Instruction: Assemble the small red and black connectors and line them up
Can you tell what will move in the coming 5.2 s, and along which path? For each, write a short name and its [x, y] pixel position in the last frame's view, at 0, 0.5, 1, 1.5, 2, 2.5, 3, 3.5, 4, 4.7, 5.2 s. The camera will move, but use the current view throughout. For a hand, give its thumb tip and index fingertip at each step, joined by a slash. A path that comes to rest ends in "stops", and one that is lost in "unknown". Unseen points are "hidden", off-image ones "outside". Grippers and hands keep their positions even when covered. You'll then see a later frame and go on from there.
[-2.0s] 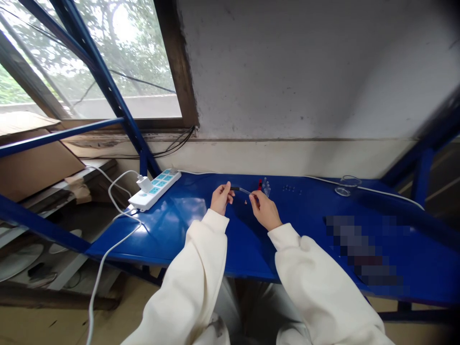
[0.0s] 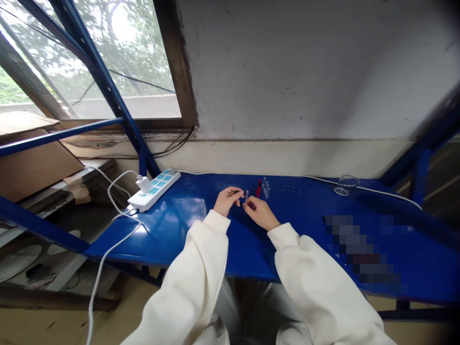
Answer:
black connector sleeve: [242, 194] [246, 201] [255, 197] [256, 197] [255, 199] [254, 201] [252, 201] [251, 200] [243, 192] stops
clear plastic tube: [247, 196] [258, 203] [268, 200] [266, 200] [268, 199] [269, 197] [273, 196] [274, 191] [274, 191] hidden hidden
clear plastic tube: hidden hidden hidden hidden hidden hidden hidden [265, 204] [261, 197] [254, 187] [256, 187]
left hand: [243, 192]/[241, 191] [254, 204]/[253, 201] [259, 200]/[256, 201] [261, 201]/[256, 201] [259, 201]/[254, 198] [256, 204]/[255, 195] [256, 203]/[259, 192] [254, 200]/[255, 198] [248, 192]/[245, 190] [243, 191]/[241, 189] [243, 189]/[242, 191]
right hand: [245, 205]/[247, 208] [259, 204]/[259, 207] [268, 202]/[269, 203] [267, 201]/[269, 201] [267, 201]/[269, 201] [268, 203]/[271, 201] [271, 201]/[274, 199] [269, 205]/[267, 203] [262, 198]/[263, 197] [264, 187]/[263, 188] [264, 188]/[264, 188]

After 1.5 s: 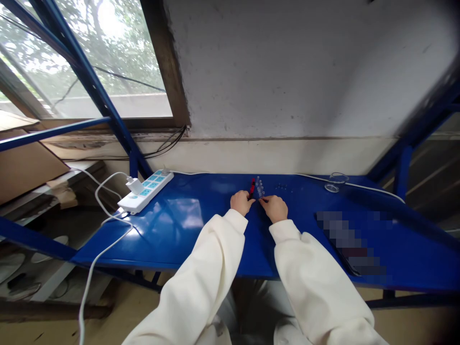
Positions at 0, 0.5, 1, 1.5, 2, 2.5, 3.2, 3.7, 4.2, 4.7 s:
black connector sleeve: [250, 196] [249, 198] [248, 201] [246, 200] [245, 199] [237, 191] [237, 189] [237, 190] [242, 190] [243, 190]
clear plastic tube: [260, 198] [261, 197] [262, 196] [266, 194] [268, 190] [268, 190] hidden hidden hidden hidden
clear plastic tube: hidden hidden hidden hidden [259, 203] [255, 196] [248, 186] [249, 186] [249, 189] [249, 190]
left hand: [255, 200]/[250, 200] [253, 200]/[248, 197] [250, 203]/[249, 194] [250, 202]/[253, 191] [248, 199]/[249, 197] [241, 191]/[239, 189] [237, 190]/[235, 189] [236, 189]/[236, 190] [240, 190]/[240, 191] [241, 190]/[241, 193]
right hand: [261, 200]/[262, 200] [261, 200]/[263, 200] [262, 202]/[265, 200] [265, 200]/[268, 197] [262, 204]/[261, 201] [256, 197]/[257, 195] [257, 186]/[256, 187] [258, 187]/[257, 187] [252, 191]/[251, 189] [252, 191]/[252, 193]

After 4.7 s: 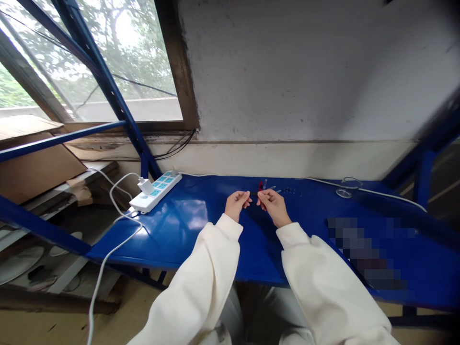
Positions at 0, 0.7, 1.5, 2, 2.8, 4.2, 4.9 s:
black connector sleeve: [251, 193] [246, 191] [222, 191] stops
red connector sleeve: [260, 193] [260, 193] [260, 193] [260, 193] [260, 193] [248, 193] [256, 195]
clear plastic tube: [257, 193] [255, 192] [270, 195] [272, 197] [267, 200] [257, 193] hidden
left hand: [249, 193]/[249, 196] [250, 193]/[248, 191] [224, 195]/[222, 196] [225, 195]/[218, 192] [255, 198]/[258, 195] [241, 195]/[241, 194] [251, 197]/[249, 196]
right hand: [260, 194]/[260, 196] [260, 192]/[258, 191] [276, 187]/[274, 187] [275, 198]/[274, 193] [267, 203]/[268, 201] [264, 192]/[262, 193] [263, 192]/[262, 192]

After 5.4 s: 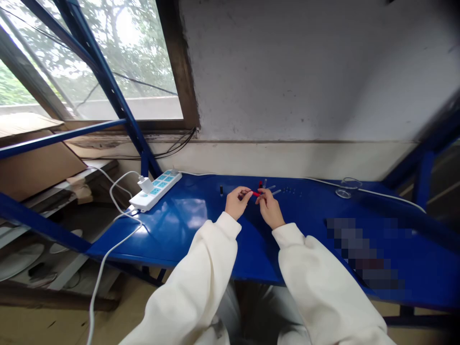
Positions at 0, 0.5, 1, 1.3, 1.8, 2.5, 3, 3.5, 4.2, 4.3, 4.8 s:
red connector sleeve: [255, 194] [232, 187] [227, 191] stops
red connector sleeve: hidden [260, 190] [260, 190] [260, 190] [260, 190] [260, 190] [260, 190] [256, 191] [254, 198] [253, 197] [246, 191]
clear plastic tube: hidden hidden hidden hidden hidden hidden hidden [270, 195] [271, 195] [270, 196] [255, 194]
left hand: [252, 192]/[252, 191] [233, 183]/[233, 183] [228, 187]/[228, 187] [227, 187]/[227, 188] [226, 187]/[226, 188] [242, 183]/[245, 179] [259, 199]/[264, 188] [256, 193]/[258, 194] [253, 198]/[251, 198] [251, 197]/[249, 197] [242, 193]/[239, 193]
right hand: [262, 198]/[258, 190] [259, 201]/[255, 192] [259, 201]/[254, 193] [260, 200]/[255, 193] [273, 194]/[271, 188] [271, 200]/[271, 191] [268, 200]/[269, 197] [271, 199]/[276, 198] [273, 201]/[276, 201] [274, 202]/[276, 202] [260, 200]/[261, 202]

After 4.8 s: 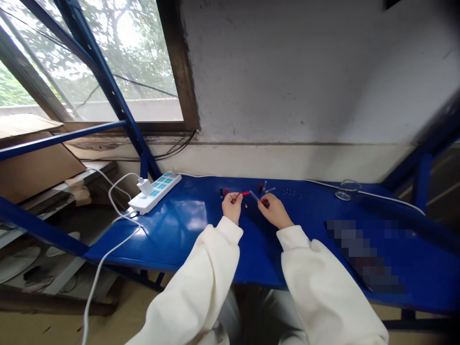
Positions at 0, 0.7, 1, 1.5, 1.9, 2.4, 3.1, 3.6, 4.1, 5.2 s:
red connector sleeve: [246, 194] [242, 190] [245, 190] [251, 195] [253, 193] [253, 188] [234, 191] [232, 193] [232, 193] hidden
left hand: [242, 195]/[239, 195] [241, 193]/[238, 187] [244, 193]/[242, 185] [247, 194]/[246, 191] [249, 196]/[247, 194] [250, 185]/[248, 186] [234, 188]/[233, 189] [232, 189]/[233, 189] [230, 189]/[232, 189] [249, 189]/[251, 184]
right hand: [260, 202]/[261, 204] [257, 204]/[256, 206] [257, 204]/[256, 206] [261, 198]/[258, 197] [260, 194]/[257, 190] [258, 197]/[254, 190] [257, 199]/[253, 195] [264, 196]/[262, 193] [277, 193]/[276, 190] [272, 199]/[272, 188]

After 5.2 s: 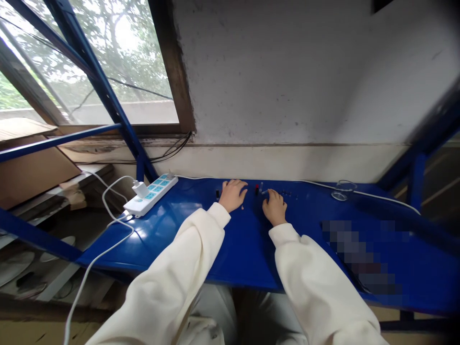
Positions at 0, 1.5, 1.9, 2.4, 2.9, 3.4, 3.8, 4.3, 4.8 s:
black connector sleeve: [257, 192] [250, 199] [249, 198] [249, 198] [248, 197] [249, 198] [251, 198] [251, 197] [241, 184]
clear plastic tube: hidden hidden hidden [258, 203] [259, 193] [260, 193] [257, 196] [257, 197] hidden
left hand: [245, 190]/[247, 186] [247, 202]/[246, 202] [246, 199]/[244, 200] [246, 199]/[243, 200] [247, 199]/[243, 199] [248, 200]/[245, 200] [249, 199]/[246, 199] [249, 198]/[248, 199] [242, 187]/[244, 186]
right hand: [268, 200]/[268, 190] [266, 202]/[262, 196] [260, 204]/[258, 203] [259, 201]/[255, 201] [266, 189]/[267, 190] [267, 189]/[268, 192] [260, 193]/[260, 194] [258, 193]/[258, 197] [256, 194]/[258, 195]

